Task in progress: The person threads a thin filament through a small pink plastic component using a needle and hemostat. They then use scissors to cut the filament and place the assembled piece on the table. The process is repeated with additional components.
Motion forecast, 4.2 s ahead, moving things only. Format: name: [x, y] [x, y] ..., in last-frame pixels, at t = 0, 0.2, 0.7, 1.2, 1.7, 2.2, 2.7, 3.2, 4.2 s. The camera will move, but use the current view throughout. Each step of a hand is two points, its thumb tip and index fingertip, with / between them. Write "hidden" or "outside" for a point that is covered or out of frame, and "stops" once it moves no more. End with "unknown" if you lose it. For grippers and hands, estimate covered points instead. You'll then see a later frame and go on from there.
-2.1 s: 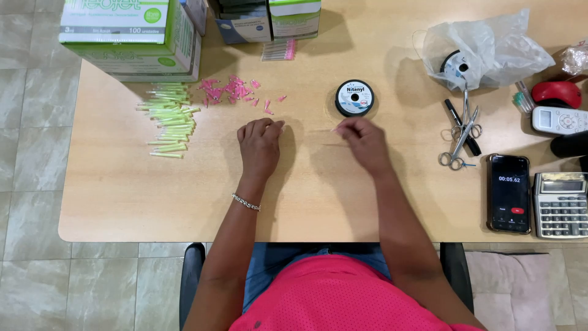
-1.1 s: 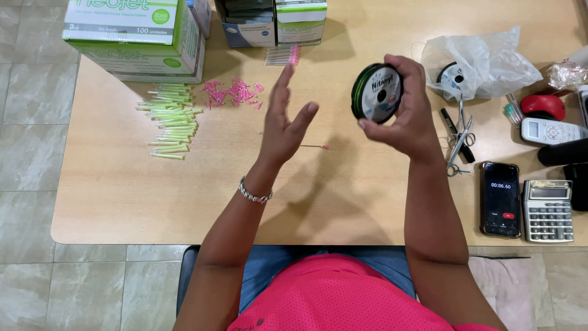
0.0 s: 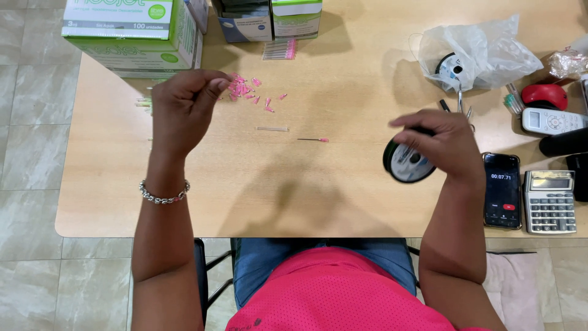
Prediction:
black Nitanyl filament spool: [410, 158] [408, 182] [425, 184] [421, 183] [385, 180] [362, 179] [378, 164] stops
steel scissors: [469, 116] [469, 116] [469, 116] [469, 116] [469, 116] [469, 116] [469, 116] [462, 132] [361, 156]
thin yellow-green filament: [308, 103] [292, 113] [256, 112] [217, 111] [270, 127] [313, 140] [348, 151] [355, 151] [347, 150]
left hand: [225, 74]/[231, 76] [206, 72]/[207, 75] [140, 58]/[140, 65] [29, 60]/[49, 62] unknown
right hand: [393, 139]/[396, 124] [390, 166]/[384, 151] [417, 169]/[390, 162] [393, 161]/[391, 171] [358, 156]/[353, 160] [339, 161]/[340, 161] [352, 154]/[366, 148] [442, 157]/[459, 152] [355, 171]/[354, 190]

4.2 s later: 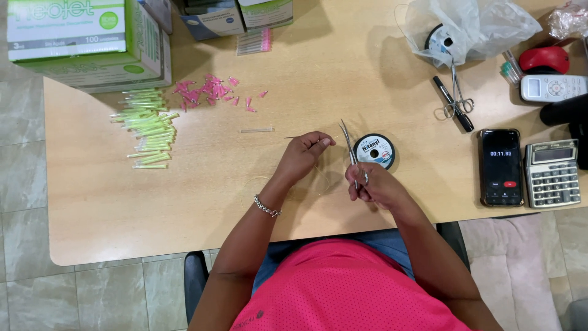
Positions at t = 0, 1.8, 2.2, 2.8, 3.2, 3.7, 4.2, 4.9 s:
needle with pink hub: [290, 137] hidden [273, 104] [255, 100] [253, 101] [252, 101] [253, 101] [246, 103]
steel scissors: [352, 154] [371, 128] stops
thin yellow-green filament: [338, 145] hidden hidden [284, 109] [277, 142] [278, 135] [278, 133] [271, 123]
left hand: [326, 139]/[333, 142] [309, 140]/[309, 137] [271, 102]/[267, 90] [245, 101]/[240, 95] [242, 100]/[238, 97] [246, 101]/[242, 100] [247, 101]/[243, 100] [233, 101]/[229, 101]

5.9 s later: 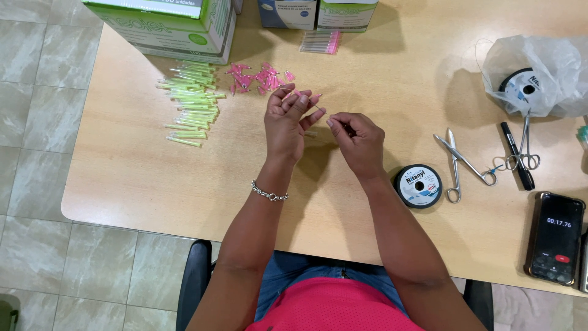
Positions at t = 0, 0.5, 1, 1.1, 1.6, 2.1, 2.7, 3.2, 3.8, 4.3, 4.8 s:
needle with pink hub: [307, 99] [326, 115] [342, 131] [340, 129] [345, 136] [345, 134] [347, 133] [344, 125] [299, 97] [310, 102] [318, 113]
curved steel hemostat: [525, 140] [525, 140] [525, 140] [525, 140] [525, 140] [525, 140] [525, 140] [525, 140] [525, 140] [527, 137] [538, 134]
thin yellow-green filament: [326, 118] [330, 152] [381, 113] [420, 107] [340, 173] [341, 173] [342, 161] [349, 123] [381, 107] [380, 107] [358, 90]
left hand: [303, 95]/[291, 86] [327, 114]/[323, 103] [344, 135]/[346, 122] [341, 132]/[343, 119] [348, 137]/[349, 125] [348, 134]/[348, 123] [350, 135]/[350, 124] [341, 129]/[342, 115] [298, 98]/[297, 90] [312, 106]/[310, 95] [319, 110]/[315, 95]
right hand: [331, 119]/[334, 117] [342, 115]/[341, 108] [469, 92]/[469, 93] [495, 99]/[494, 98] [365, 110]/[366, 110] [358, 117]/[358, 112] [359, 114]/[360, 115] [359, 121]/[362, 110] [494, 180]/[502, 172] [523, 164]/[538, 150] [521, 164]/[547, 157]

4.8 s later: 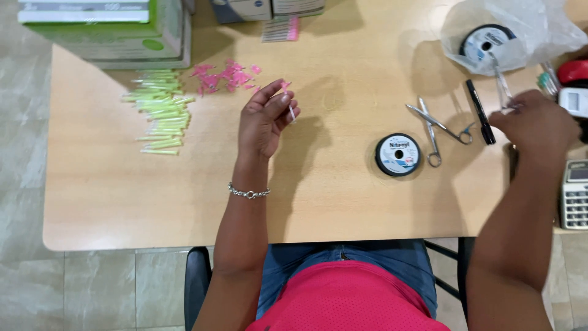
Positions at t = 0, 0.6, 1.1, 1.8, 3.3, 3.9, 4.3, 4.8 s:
needle with pink hub: [288, 101] [295, 93] [297, 92] [299, 92] stops
curved steel hemostat: [503, 87] [439, 124] [358, 91] [365, 84] [302, 110] stops
thin yellow-green filament: [323, 71] [288, 53] [312, 66] [308, 67] [289, 63] [289, 61] [293, 61] [298, 61]
left hand: [289, 97]/[282, 84] [286, 93]/[279, 88] [294, 92]/[287, 88] [291, 95]/[291, 95] [292, 93]/[292, 94] stops
right hand: [491, 119]/[514, 108] [388, 153]/[406, 144] [308, 89]/[330, 92] [313, 89]/[333, 87] [294, 147]/[305, 153] stops

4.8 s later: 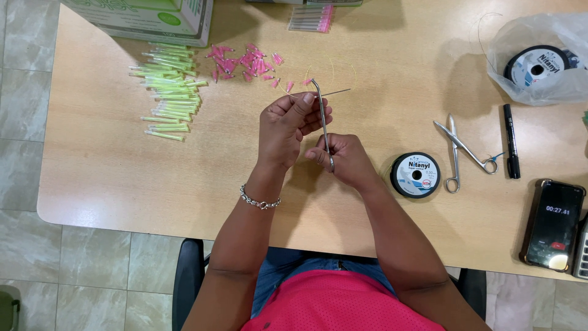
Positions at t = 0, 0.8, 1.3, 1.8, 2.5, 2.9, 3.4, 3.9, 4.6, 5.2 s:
needle with pink hub: [326, 94] [326, 98] [325, 103] [302, 77] [344, 111] [358, 120] [347, 118] [348, 118] [333, 117] [288, 92]
curved steel hemostat: [324, 121] [320, 125] [322, 129] [305, 165] [285, 108] [285, 108] [285, 108] [285, 108] [285, 108] [301, 132]
thin yellow-green filament: [326, 64] [318, 68] [323, 69] [339, 69] [323, 73] [332, 64] [330, 65] [327, 70] [331, 71] [296, 69]
left hand: [313, 95]/[317, 98] [312, 98]/[314, 102] [310, 102]/[317, 104] [284, 85]/[292, 82] [325, 105]/[332, 110] [342, 115]/[344, 123] [343, 117]/[344, 119] [349, 132]/[344, 104] [334, 120]/[336, 113] [284, 93]/[296, 83]
right hand: [309, 150]/[319, 160] [304, 153]/[315, 162] [307, 165]/[318, 171] [328, 192]/[333, 157] [330, 154]/[337, 139] [352, 121]/[353, 118] [379, 111]/[379, 115] [391, 112]/[389, 116] [385, 115]/[379, 118] [310, 155]/[314, 129]

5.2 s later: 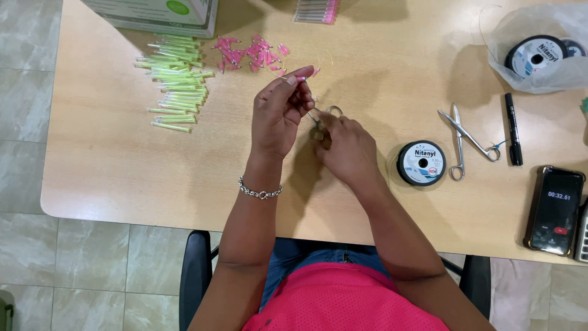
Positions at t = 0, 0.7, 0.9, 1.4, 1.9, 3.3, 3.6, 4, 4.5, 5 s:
needle with pink hub: [300, 79] [298, 76] [295, 71] [332, 89] [335, 93] [362, 111] [347, 101] stops
curved steel hemostat: [314, 117] [310, 118] [328, 97] [340, 95] [342, 93] [430, 84] [393, 79] [354, 97] stops
thin yellow-green filament: [308, 55] [296, 44] [264, 67] [286, 67] [292, 65] [313, 58] [311, 62] [300, 68] stops
left hand: [296, 79]/[307, 70] [296, 81]/[297, 69] [294, 78]/[293, 66] [328, 93]/[327, 85] [335, 97]/[333, 88] [364, 113]/[362, 107] [344, 104]/[342, 100] stops
right hand: [318, 144]/[322, 119] [330, 137]/[329, 119] [321, 134]/[344, 121] [359, 158]/[322, 149] [347, 150]/[331, 153] [369, 107]/[371, 105] [366, 121]/[349, 123] [375, 152]/[332, 160] [378, 154]/[336, 166] [370, 152]/[340, 167]

